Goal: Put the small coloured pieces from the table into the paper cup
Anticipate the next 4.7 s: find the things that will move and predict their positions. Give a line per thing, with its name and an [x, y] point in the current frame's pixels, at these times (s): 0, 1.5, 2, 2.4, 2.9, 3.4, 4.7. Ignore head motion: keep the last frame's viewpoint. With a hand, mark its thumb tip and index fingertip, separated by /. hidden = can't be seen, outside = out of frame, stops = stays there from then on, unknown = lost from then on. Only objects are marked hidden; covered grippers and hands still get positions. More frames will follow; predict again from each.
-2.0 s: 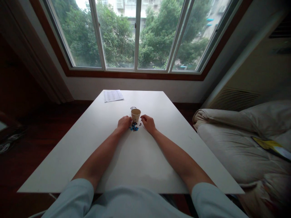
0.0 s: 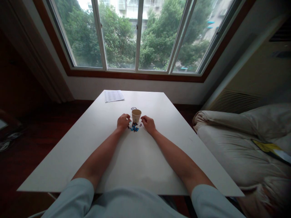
small dark piece: hidden hidden [130, 121] [130, 116] [130, 114] [130, 112] [134, 111]
left hand: [129, 119]/[130, 118] [131, 122]/[130, 121] [129, 122]/[131, 122] [131, 117]/[130, 116] [130, 114]/[129, 113] [131, 113]/[131, 112] [133, 113]/[135, 109]
right hand: [143, 119]/[141, 119] [138, 126]/[136, 125] [139, 125]/[137, 124] [139, 126]/[137, 124] [139, 126]/[137, 125] [140, 124]/[139, 124] [141, 122]/[139, 122]

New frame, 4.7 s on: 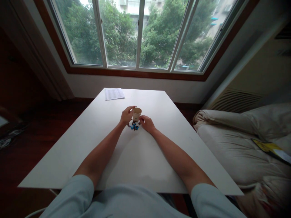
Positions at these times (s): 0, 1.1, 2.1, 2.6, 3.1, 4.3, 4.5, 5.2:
small dark red piece: [140, 118] [140, 111] hidden hidden hidden hidden hidden hidden
small dark piece: hidden hidden [131, 123] [131, 122] [133, 113] hidden hidden hidden
small dark piece: hidden hidden [137, 123] [139, 121] [142, 120] [140, 109] hidden hidden
left hand: [134, 111]/[136, 107] [129, 126]/[132, 126] [129, 126]/[131, 126] [129, 126]/[131, 126] [132, 114]/[132, 114] [135, 125]/[136, 125] [135, 125]/[136, 125] [136, 121]/[136, 120]
right hand: [142, 121]/[140, 120] [142, 112]/[140, 109] [138, 125]/[136, 124] [140, 123]/[139, 123] [143, 120]/[143, 120] [142, 111]/[141, 107] [144, 111]/[143, 108] [147, 117]/[145, 116]

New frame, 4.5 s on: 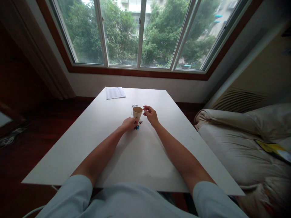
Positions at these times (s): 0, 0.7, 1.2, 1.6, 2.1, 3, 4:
small coloured piece: [137, 123] [137, 119] [135, 113] [138, 111] hidden hidden hidden
left hand: [136, 124]/[137, 125] [137, 120]/[137, 120] [136, 114]/[136, 113] [136, 113]/[138, 112] [137, 111]/[139, 110] [135, 124]/[133, 124] [133, 124]/[135, 123]
right hand: [145, 110]/[144, 107] [148, 116]/[146, 115] [146, 118]/[144, 117] [146, 118]/[144, 118] [146, 118]/[143, 117] [140, 128]/[140, 126] [142, 124]/[140, 124]

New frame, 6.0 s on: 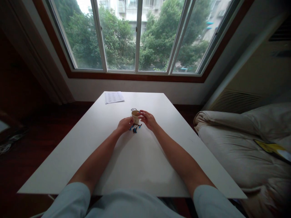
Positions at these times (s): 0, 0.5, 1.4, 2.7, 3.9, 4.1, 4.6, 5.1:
small blue piece: [132, 121] [131, 116] [134, 113] hidden hidden hidden hidden hidden
small coloured piece: hidden hidden hidden [139, 122] [142, 118] [144, 117] [144, 117] [140, 115]
left hand: [133, 122]/[133, 123] [131, 119]/[131, 118] [134, 115]/[135, 112] [131, 125]/[133, 124] [129, 126]/[132, 125] [129, 126]/[131, 125] [130, 127]/[131, 125] [131, 124]/[132, 125]
right hand: [143, 113]/[141, 112] [147, 114]/[147, 114] [147, 117]/[146, 117] [141, 126]/[139, 125] [145, 119]/[142, 119] [146, 118]/[144, 117] [145, 117]/[143, 112] [141, 119]/[139, 114]

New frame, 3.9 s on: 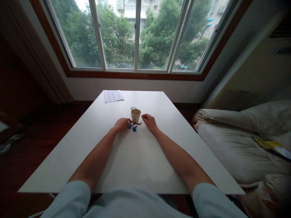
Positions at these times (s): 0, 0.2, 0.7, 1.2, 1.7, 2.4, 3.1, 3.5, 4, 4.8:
small coloured piece: hidden hidden [130, 122] [132, 121] [132, 113] [132, 113] hidden hidden hidden hidden
small dark piece: hidden hidden hidden hidden hidden hidden hidden hidden [138, 124] [142, 119]
left hand: [129, 124]/[131, 123] [129, 124]/[130, 124] [129, 125]/[130, 124] [131, 123]/[132, 123] [133, 114]/[132, 114] [133, 115]/[133, 114] [129, 123]/[129, 124] [131, 126]/[131, 126] [131, 128]/[132, 126] [128, 126]/[129, 126]
right hand: [144, 118]/[142, 117] [145, 116]/[143, 116] [144, 116]/[142, 111] [141, 118]/[138, 113] [148, 115]/[146, 113] [145, 116]/[142, 116] [135, 131]/[139, 129] [135, 130]/[138, 129] [140, 129]/[139, 127] [143, 119]/[142, 118]

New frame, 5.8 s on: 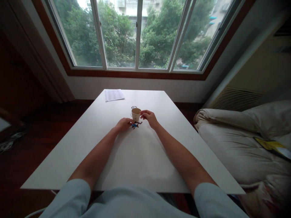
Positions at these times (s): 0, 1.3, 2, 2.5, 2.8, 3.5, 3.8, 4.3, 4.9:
small dark red piece: hidden [139, 121] [140, 121] [141, 121] [142, 118] [142, 112] hidden hidden hidden
small coloured piece: hidden hidden hidden hidden hidden hidden [129, 121] [129, 117] [132, 111]
left hand: [132, 124]/[134, 124] [131, 123]/[132, 123] [128, 124]/[130, 123] [128, 123]/[130, 123] [128, 124]/[130, 123] [129, 123]/[130, 123] [128, 124]/[130, 124] [129, 118]/[129, 118] [134, 113]/[132, 112]
right hand: [143, 113]/[141, 113] [142, 125]/[139, 124] [142, 123]/[141, 123] [143, 122]/[142, 122] [143, 120]/[142, 120] [144, 114]/[141, 112] [144, 114]/[142, 110] [148, 114]/[146, 113] [147, 115]/[145, 114]

